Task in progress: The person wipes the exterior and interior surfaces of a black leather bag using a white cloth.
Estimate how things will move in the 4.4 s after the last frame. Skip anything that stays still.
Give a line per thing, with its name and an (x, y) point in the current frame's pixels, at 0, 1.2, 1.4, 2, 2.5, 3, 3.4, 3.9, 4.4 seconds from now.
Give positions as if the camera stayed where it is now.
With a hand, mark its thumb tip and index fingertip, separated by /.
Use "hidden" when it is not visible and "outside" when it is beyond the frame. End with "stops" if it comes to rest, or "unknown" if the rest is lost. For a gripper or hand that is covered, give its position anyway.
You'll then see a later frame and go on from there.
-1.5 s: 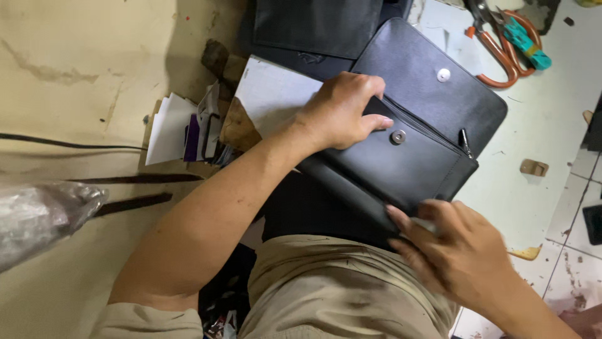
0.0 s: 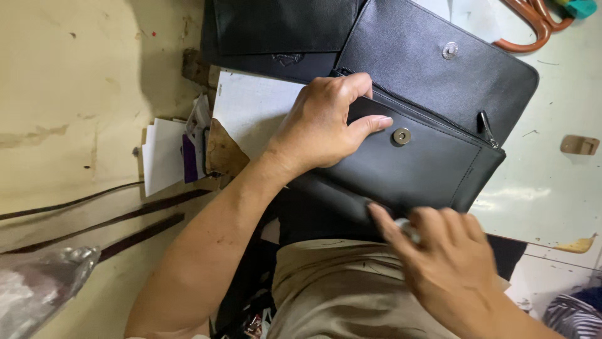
small white wiping cloth: (406, 229) (484, 263) (428, 236) (480, 255) (407, 222) (462, 238) (458, 238) (416, 222) (483, 257)
right hand: (414, 241)/(373, 213) (476, 283)/(442, 243) (442, 259)/(397, 222) (481, 268)/(443, 231) (416, 241)/(377, 207) (467, 264)/(427, 222) (465, 255)/(418, 220) (420, 247)/(380, 206) (443, 255)/(437, 223)

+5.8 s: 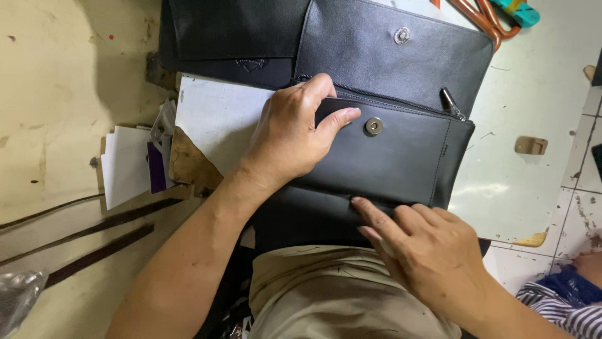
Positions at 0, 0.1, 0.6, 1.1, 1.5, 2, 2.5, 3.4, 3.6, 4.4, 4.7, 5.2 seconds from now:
black leather flap bag with zipper: (378, 122) (377, 123) (373, 123) (369, 123) (370, 121) (375, 120) (385, 120) (392, 116) (389, 121) (387, 161) (380, 161) (371, 150)
small white wiping cloth: (403, 253) (400, 253) (401, 252) (395, 250) (397, 249) (425, 260) hidden hidden hidden (501, 180) (489, 110) (450, 149)
left hand: (357, 118)/(330, 109) (358, 117)/(330, 107) (360, 114)/(331, 107) (360, 114)/(330, 108) (361, 112)/(333, 104) (359, 113)/(331, 104) (357, 113)/(331, 107) (366, 146)/(365, 107) (359, 146)/(365, 114) (318, 245)/(312, 210) (344, 171)/(277, 102) (334, 158)/(276, 105)
right hand: (364, 235)/(359, 207) (377, 237)/(373, 209) (373, 235)/(370, 207) (369, 233)/(365, 203) (369, 235)/(366, 204) (403, 248)/(393, 207) (383, 239)/(381, 204) (431, 206)/(427, 167) (432, 201)/(424, 166) (486, 176)/(501, 153) (398, 117)/(374, 97) (473, 163)/(436, 134)

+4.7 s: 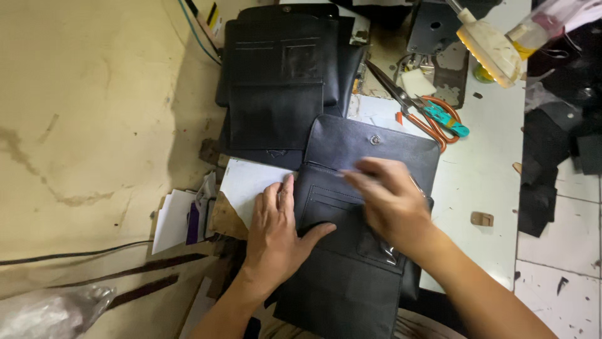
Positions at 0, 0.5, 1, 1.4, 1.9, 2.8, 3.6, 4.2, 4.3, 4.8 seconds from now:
black leather flap bag with zipper: (357, 224) (354, 217) (326, 211) (327, 209) (330, 208) (334, 214) (336, 261) (347, 261) stops
small white wiping cloth: (419, 192) (410, 218) (345, 195) (332, 185) (353, 186) (427, 283) (445, 232) (431, 241) (434, 239) (418, 275)
left hand: (332, 231)/(289, 180) (328, 221)/(288, 182) (288, 177)/(294, 156) (287, 182)/(286, 157) (288, 182)/(290, 156) (359, 227)/(349, 210) (316, 157)/(329, 230) (377, 301)/(385, 263) (378, 298)/(385, 266) (378, 287)/(380, 256)
right hand: (364, 194)/(347, 181) (429, 230)/(399, 207) (353, 210)/(344, 190) (336, 198)/(334, 182) (359, 204)/(354, 183) (432, 282)/(405, 293) (402, 253)/(402, 255) (400, 252)/(422, 231) (403, 250)/(425, 224) (404, 266)/(387, 247)

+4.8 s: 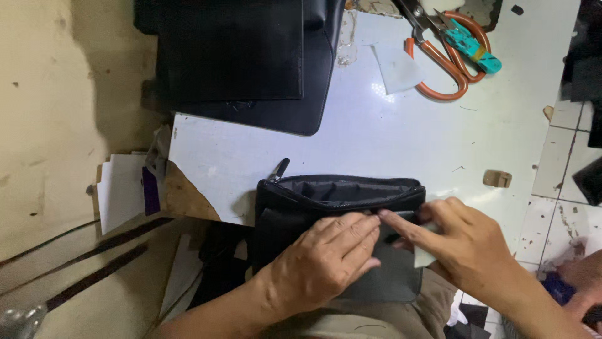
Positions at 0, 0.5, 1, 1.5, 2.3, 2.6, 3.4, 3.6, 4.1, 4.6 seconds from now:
black leather flap bag with zipper: (339, 237) (337, 236) (336, 235) (338, 237) (350, 235) (350, 233) (351, 236) (351, 237) (348, 241) (343, 243)
small white wiping cloth: (424, 250) (412, 244) (431, 260) (451, 276) (436, 281) (433, 281) (433, 282) (434, 283) (433, 283) (430, 279)
left hand: (378, 268)/(381, 235) (376, 256)/(362, 238) (374, 257)/(357, 243) (380, 255)/(374, 240) (406, 260)/(419, 235) (412, 258)/(421, 237) (409, 260)/(419, 238) (403, 261)/(416, 243) (394, 255)/(413, 241) (394, 251)/(414, 238)
right hand: (406, 239)/(388, 219) (395, 240)/(370, 215) (418, 232)/(380, 215) (421, 262)/(407, 230) (409, 265)/(406, 246) (410, 264)/(409, 249) (412, 262)/(410, 251) (406, 263)/(404, 245) (407, 265)/(401, 244) (411, 264)/(403, 248)

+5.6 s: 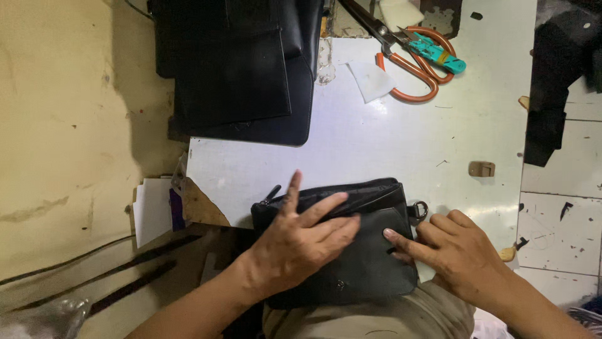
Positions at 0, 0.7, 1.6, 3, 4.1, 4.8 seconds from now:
small white wiping cloth: (425, 271) (391, 266) stops
left hand: (348, 243)/(363, 228) (339, 236)/(363, 219) (320, 242)/(338, 224) (296, 245)/(311, 231) (324, 246)/(338, 228) (291, 250)/(301, 238)
right hand: (402, 260)/(386, 235) (371, 256)/(367, 236) (383, 253)/(357, 231) (400, 251)/(360, 231) (399, 247)/(362, 232) (378, 254)/(357, 231)

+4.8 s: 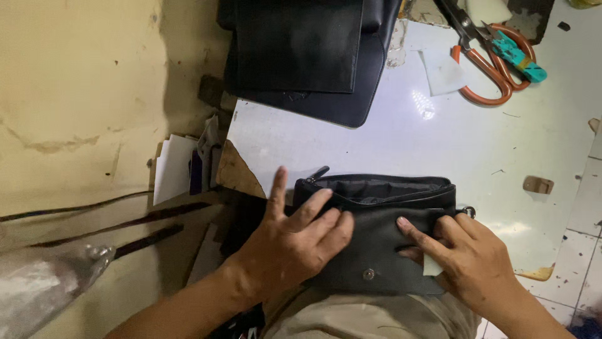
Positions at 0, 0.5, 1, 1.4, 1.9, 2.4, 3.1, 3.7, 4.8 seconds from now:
black leather flap bag with zipper: (373, 234) (372, 236) (373, 237) (373, 236) (374, 238) (374, 237) (373, 237) (373, 237) (390, 253)
small white wiping cloth: (432, 266) (430, 267) (432, 266) (431, 267) (431, 267) (432, 266) (432, 267) (431, 267) (389, 206)
left hand: (342, 235)/(354, 224) (347, 235)/(360, 227) (351, 236)/(371, 223) (336, 234)/(354, 220) (340, 232)/(358, 220) (354, 230)/(376, 218) (323, 224)/(328, 211) (323, 231)/(329, 215) (359, 231)/(323, 220)
right hand: (414, 253)/(401, 227) (424, 251)/(399, 227) (412, 255)/(400, 226) (409, 255)/(400, 226) (416, 253)/(400, 227) (421, 251)/(401, 226) (412, 257)/(401, 226) (411, 254)/(400, 227) (391, 205)/(381, 198)

